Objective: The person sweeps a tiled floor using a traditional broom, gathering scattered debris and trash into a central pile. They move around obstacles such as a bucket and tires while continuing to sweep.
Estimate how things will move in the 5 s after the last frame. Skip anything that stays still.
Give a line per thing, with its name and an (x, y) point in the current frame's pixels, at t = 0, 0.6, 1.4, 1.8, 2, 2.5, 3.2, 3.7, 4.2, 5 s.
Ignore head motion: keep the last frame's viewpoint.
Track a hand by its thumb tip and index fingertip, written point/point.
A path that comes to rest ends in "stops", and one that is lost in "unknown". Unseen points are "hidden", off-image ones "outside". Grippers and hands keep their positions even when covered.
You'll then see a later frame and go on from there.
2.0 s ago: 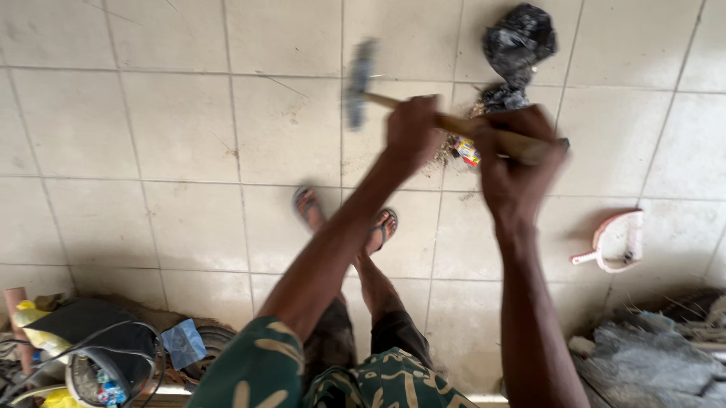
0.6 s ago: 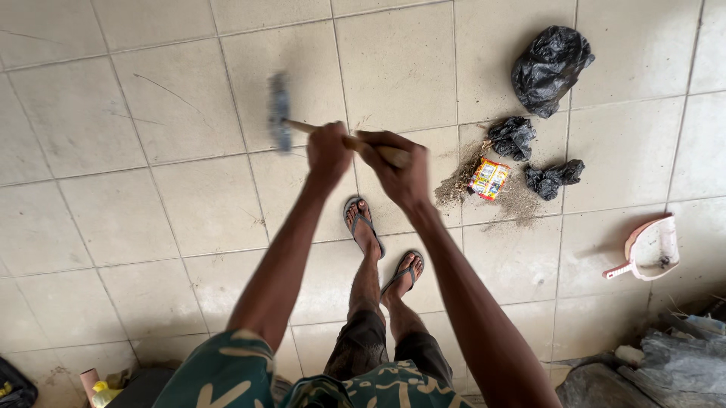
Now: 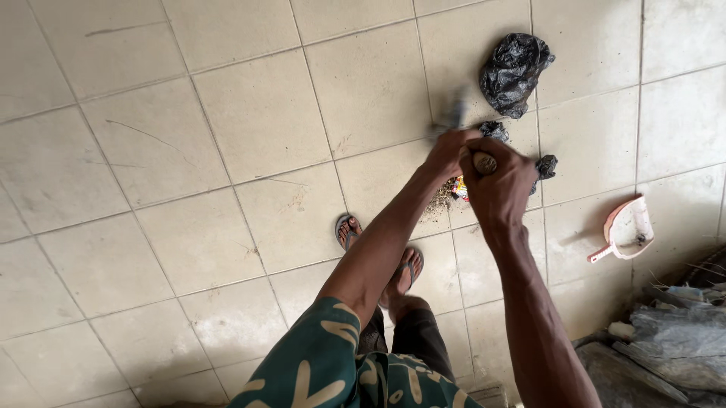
wooden-handled broom: (463, 138) (359, 20) outside outside outside outside (537, 255) (549, 223) (638, 184) (597, 147)
small balled-up black plastic bag: (492, 131) (492, 131) (492, 131) (492, 131) (492, 131) (492, 131) (492, 131) (497, 142) (568, 59) (568, 59)
yellow snack wrapper: (459, 188) (459, 188) (459, 188) (459, 188) (459, 188) (459, 188) (459, 188) (478, 166) (606, 76) (600, 76)
pile of dirt and debris: (442, 198) (442, 198) (442, 198) (442, 198) (442, 198) (442, 198) (442, 198) (497, 195) (574, 97) (565, 94)
left hand: (480, 143)/(474, 148) (392, 46)/(389, 46) outside outside outside (596, 28)/(590, 23) (500, 274)/(493, 266) (506, 227)/(507, 228) (571, 200)/(574, 202) (533, 155)/(542, 149)
right hand: (465, 145)/(467, 141) (429, 20)/(426, 14) outside outside outside outside (611, 263)/(577, 272) (585, 262)/(575, 257) (655, 232)/(643, 230) (620, 161)/(608, 162)

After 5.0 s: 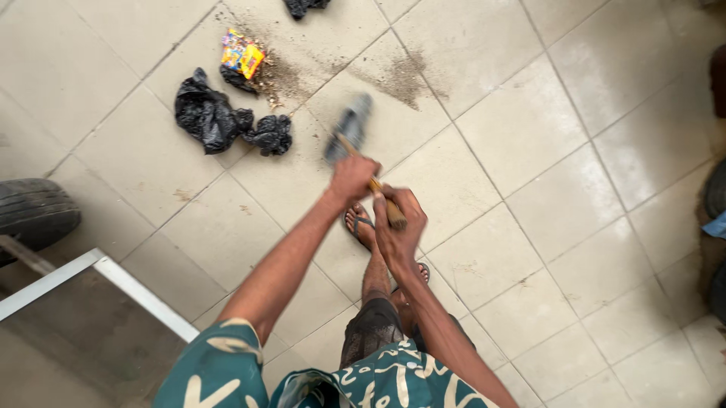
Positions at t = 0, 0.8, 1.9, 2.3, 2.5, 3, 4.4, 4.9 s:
wooden-handled broom: (356, 159) (506, 113) (555, 38) (512, 37) (454, 30) (502, 15) outside outside
large black plastic bag: (209, 114) (209, 114) (209, 114) (209, 114) (209, 114) (209, 114) outside outside
left hand: (378, 181)/(370, 176) (519, 125)/(515, 126) (560, 75)/(564, 69) (523, 64)/(515, 60) (462, 51)/(462, 49) (522, 47)/(522, 38) outside outside
right hand: (380, 196)/(381, 194) (526, 118)/(531, 120) (637, 37)/(636, 34) (558, 35)/(558, 31) (506, 36)/(501, 39) outside/(626, 4) outside outside

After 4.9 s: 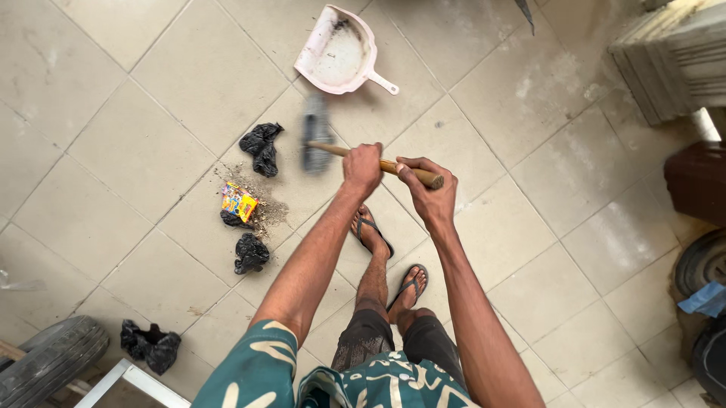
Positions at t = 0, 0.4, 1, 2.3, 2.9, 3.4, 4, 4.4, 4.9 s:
wooden-handled broom: (349, 154) (325, 108) (433, 54) (376, 32) outside outside outside outside outside
large black plastic bag: (150, 345) (204, 384) stops
small twisted black plastic bag: (262, 147) (193, 167) (178, 185) stops
pale pink dustpan: (338, 52) (338, 52) (367, 72) (464, 112) stops
left hand: (377, 163)/(377, 159) (367, 122)/(367, 110) (466, 77)/(464, 65) (404, 55)/(406, 47) (487, 27)/(483, 22) (408, 30)/(410, 22) outside (303, 2)/outside outside
right hand: (399, 170)/(399, 166) (406, 119)/(405, 116) (488, 74)/(490, 66) outside outside outside outside outside outside

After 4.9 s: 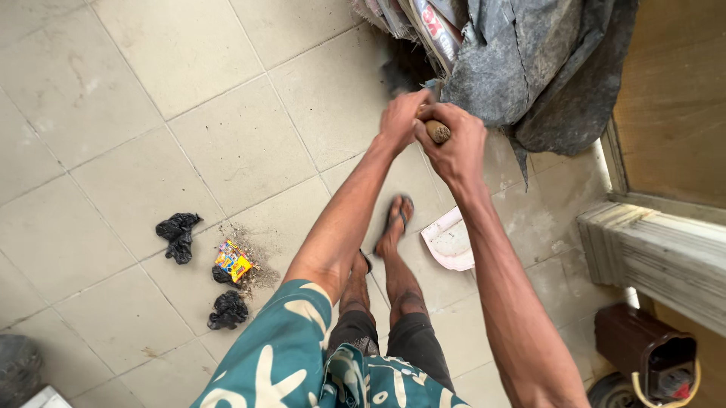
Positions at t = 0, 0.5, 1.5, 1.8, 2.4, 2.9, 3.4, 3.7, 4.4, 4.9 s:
wooden-handled broom: (416, 107) (305, 108) (294, 99) outside (235, 20) outside (184, 13) (144, 54) (284, 232) (138, 221)
left hand: (426, 109)/(431, 104) (348, 120)/(342, 108) (327, 96)/(328, 90) outside (287, 23)/(281, 17) outside (245, 13)/(241, 13) (208, 27)/(196, 32) (277, 193)/(294, 204) (132, 167)/(155, 175)
right hand: (416, 123)/(421, 113) (373, 95)/(373, 94) (354, 44)/(354, 47) outside outside outside outside outside (254, 211)/(246, 213) (106, 217)/(100, 219)

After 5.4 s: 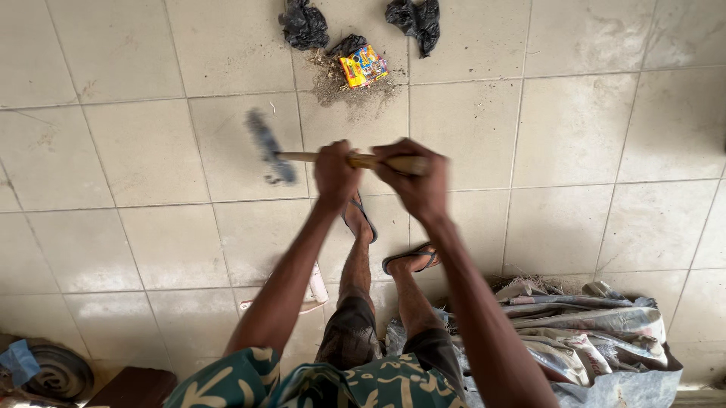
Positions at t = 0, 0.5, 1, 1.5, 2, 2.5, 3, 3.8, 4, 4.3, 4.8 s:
wooden-handled broom: (320, 158) (414, 99) (344, 80) (208, 92) (389, 54) (329, 25) (477, 29) outside outside outside outside
small balled-up black plastic bag: (304, 25) (304, 25) (304, 25) (304, 25) outside outside stops
small twisted black plastic bag: (415, 20) (414, 22) outside outside stops
small black plastic scrap: (347, 46) (363, 25) (353, 3) (353, 3) outside outside stops
yellow snack wrapper: (363, 67) (399, 45) outside outside stops
pile of dirt and debris: (357, 94) (353, 61) (418, 43) (375, 38) (385, 3) outside (464, 8) (469, 49) stops
left hand: (358, 150)/(349, 162) (464, 114)/(450, 116) (409, 97)/(394, 102) (261, 95)/(250, 107) (432, 61)/(423, 63) (372, 58)/(372, 61) (507, 60)/(505, 61) (221, 4)/(217, 5) (227, 15)/(218, 6) outside outside
right hand: (378, 166)/(379, 157) (452, 111)/(459, 106) (402, 93)/(409, 81) (236, 95)/(236, 84) (388, 48)/(385, 36) (389, 7)/outside (544, 9)/outside outside outside outside outside

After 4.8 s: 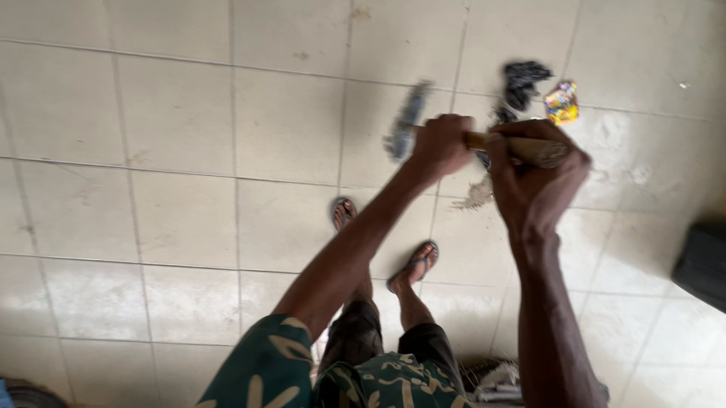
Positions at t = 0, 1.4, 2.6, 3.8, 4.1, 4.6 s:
wooden-handled broom: (437, 135) outside outside outside outside outside
left hand: (467, 144)/(462, 144) (310, 5)/(299, 4) outside outside outside outside
right hand: (499, 136)/(496, 132) outside outside outside outside outside

